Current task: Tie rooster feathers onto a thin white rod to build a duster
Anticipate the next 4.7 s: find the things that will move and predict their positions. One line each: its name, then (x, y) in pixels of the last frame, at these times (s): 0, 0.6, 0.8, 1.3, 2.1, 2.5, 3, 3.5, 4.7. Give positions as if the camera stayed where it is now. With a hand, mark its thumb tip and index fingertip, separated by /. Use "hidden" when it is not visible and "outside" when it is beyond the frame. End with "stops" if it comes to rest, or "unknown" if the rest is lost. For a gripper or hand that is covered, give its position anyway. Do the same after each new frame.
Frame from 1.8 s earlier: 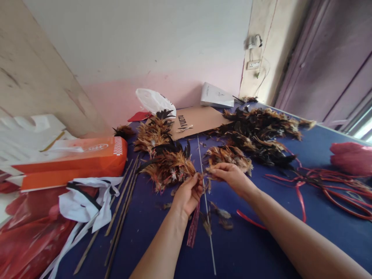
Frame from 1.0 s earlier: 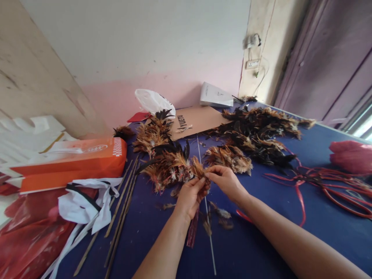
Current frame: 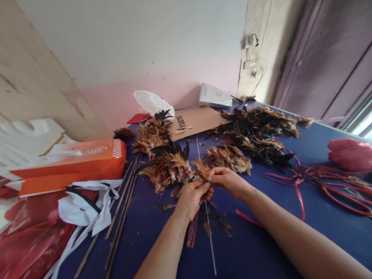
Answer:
bunch of brown rooster feathers: (202, 172) (196, 171) (197, 171) (191, 173) (190, 170) (193, 171) (198, 171) (195, 171) (195, 170)
left hand: (211, 184)/(212, 188) (203, 178)/(204, 178) (204, 180)/(205, 180) (195, 174)/(196, 174) (199, 177)/(200, 176) (202, 179)/(203, 178) (204, 179)/(206, 178) (203, 178)/(204, 179) (203, 178)/(203, 180)
right hand: (208, 179)/(211, 180) (205, 187)/(200, 171) (206, 185)/(201, 171) (215, 173)/(212, 171) (223, 175)/(223, 176) (218, 167)/(219, 170) (206, 175)/(208, 178) (207, 177)/(201, 177) (205, 183)/(205, 180)

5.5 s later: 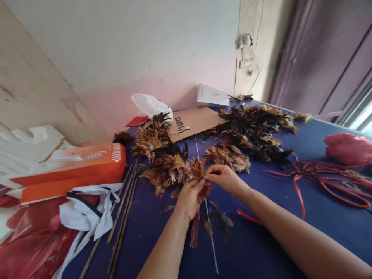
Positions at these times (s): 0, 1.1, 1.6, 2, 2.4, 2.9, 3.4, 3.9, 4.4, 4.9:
bunch of brown rooster feathers: (197, 170) (191, 164) (180, 164) (177, 164) (179, 165) (176, 164) (175, 164) (176, 164) (188, 166) (193, 167)
short strip of red plastic string: (195, 226) (195, 226) (196, 222) (192, 224) (199, 215) (195, 214) (200, 211) (203, 171) (202, 182) (206, 182)
left hand: (206, 181)/(207, 181) (198, 175)/(200, 180) (189, 172)/(190, 170) (188, 171)/(189, 170) (187, 171)/(188, 170) (184, 171)/(186, 170) (185, 171)/(186, 170) (185, 171)/(185, 169) (197, 176)/(201, 177) (202, 178)/(205, 175)
right hand: (205, 177)/(207, 177) (203, 179)/(200, 176) (201, 203)/(197, 202) (199, 214)/(195, 216) (206, 172)/(207, 175) (202, 205)/(200, 206) (205, 188)/(200, 185) (206, 174)/(208, 179) (204, 178)/(206, 182) (205, 173)/(207, 176)

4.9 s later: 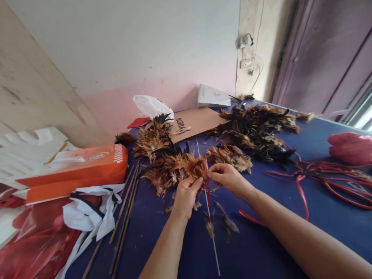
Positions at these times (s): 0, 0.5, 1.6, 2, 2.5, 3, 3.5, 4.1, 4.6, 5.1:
bunch of brown rooster feathers: (194, 167) (194, 167) (193, 167) (183, 166) (190, 168) (194, 168) (201, 171) (168, 167) (176, 165) (194, 169)
short strip of red plastic string: (207, 183) (205, 187) (206, 186) (206, 173) (215, 181) (216, 185) (219, 193) (220, 208) stops
left hand: (203, 179)/(206, 176) (201, 178)/(204, 175) (201, 177)/(203, 177) (193, 174)/(193, 172) (196, 179)/(198, 181) (202, 179)/(205, 180) (206, 181)/(209, 182) (170, 171)/(168, 169) (182, 172)/(183, 171) (202, 179)/(204, 179)
right hand: (206, 174)/(208, 177) (206, 178)/(207, 180) (206, 173)/(209, 177) (224, 155)/(225, 157) (257, 143)/(261, 145) (222, 155)/(223, 159) (216, 160)/(216, 165) (212, 196)/(211, 198) (204, 196)/(201, 197) (206, 174)/(207, 177)

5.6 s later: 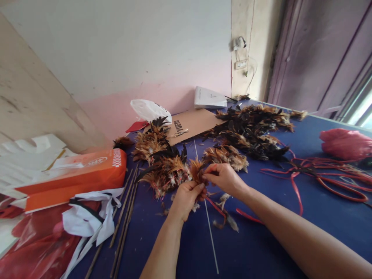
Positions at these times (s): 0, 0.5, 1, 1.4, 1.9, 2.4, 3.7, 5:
bunch of brown rooster feathers: (198, 172) (199, 173) (206, 189) (207, 189) (221, 181) (199, 169) (199, 174) (199, 175)
left hand: (205, 184)/(206, 190) (203, 185)/(203, 195) (215, 195)/(213, 206) (214, 193)/(214, 203) (216, 193)/(217, 201) (197, 179)/(199, 186) (200, 181)/(201, 191) (203, 181)/(203, 187)
right hand: (205, 176)/(205, 178) (205, 184)/(199, 187) (206, 185)/(201, 187) (206, 180)/(200, 181) (210, 182)/(209, 184) (202, 182)/(201, 185) (202, 184)/(205, 189) (205, 183)/(204, 187)

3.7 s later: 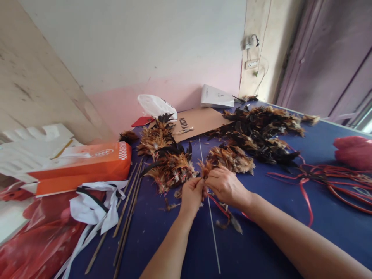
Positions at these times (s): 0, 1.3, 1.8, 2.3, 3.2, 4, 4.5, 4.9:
bunch of brown rooster feathers: (205, 172) (204, 173) (205, 184) (203, 184) (204, 180) stops
left hand: (205, 180)/(206, 189) (208, 180)/(207, 185) (209, 185)/(207, 191) (203, 177)/(206, 183) (212, 185)/(210, 183) (209, 183)/(207, 184) stops
right hand: (207, 183)/(210, 188) (210, 182)/(210, 186) (215, 180)/(213, 186) (213, 185)/(214, 190) (206, 181)/(209, 183) (209, 180)/(205, 178) (210, 187)/(210, 188) (210, 181)/(207, 182)

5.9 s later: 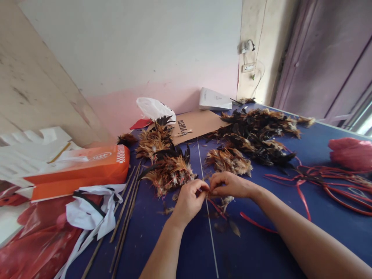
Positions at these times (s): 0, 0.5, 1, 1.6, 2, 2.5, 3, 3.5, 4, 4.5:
left hand: (205, 192)/(211, 190) (205, 187)/(211, 187) (205, 188)/(211, 187) (206, 189)/(212, 187) (205, 190)/(210, 186) (208, 191)/(205, 184) (208, 188)/(203, 187) (208, 191)/(204, 188) stops
right hand: (213, 192)/(211, 195) (211, 188)/(209, 192) (212, 186)/(210, 189) (213, 189)/(214, 193) (215, 188)/(212, 191) (215, 194)/(212, 192) (215, 196)/(212, 194) (213, 187)/(206, 182) (212, 193)/(210, 195) (212, 193)/(212, 196)

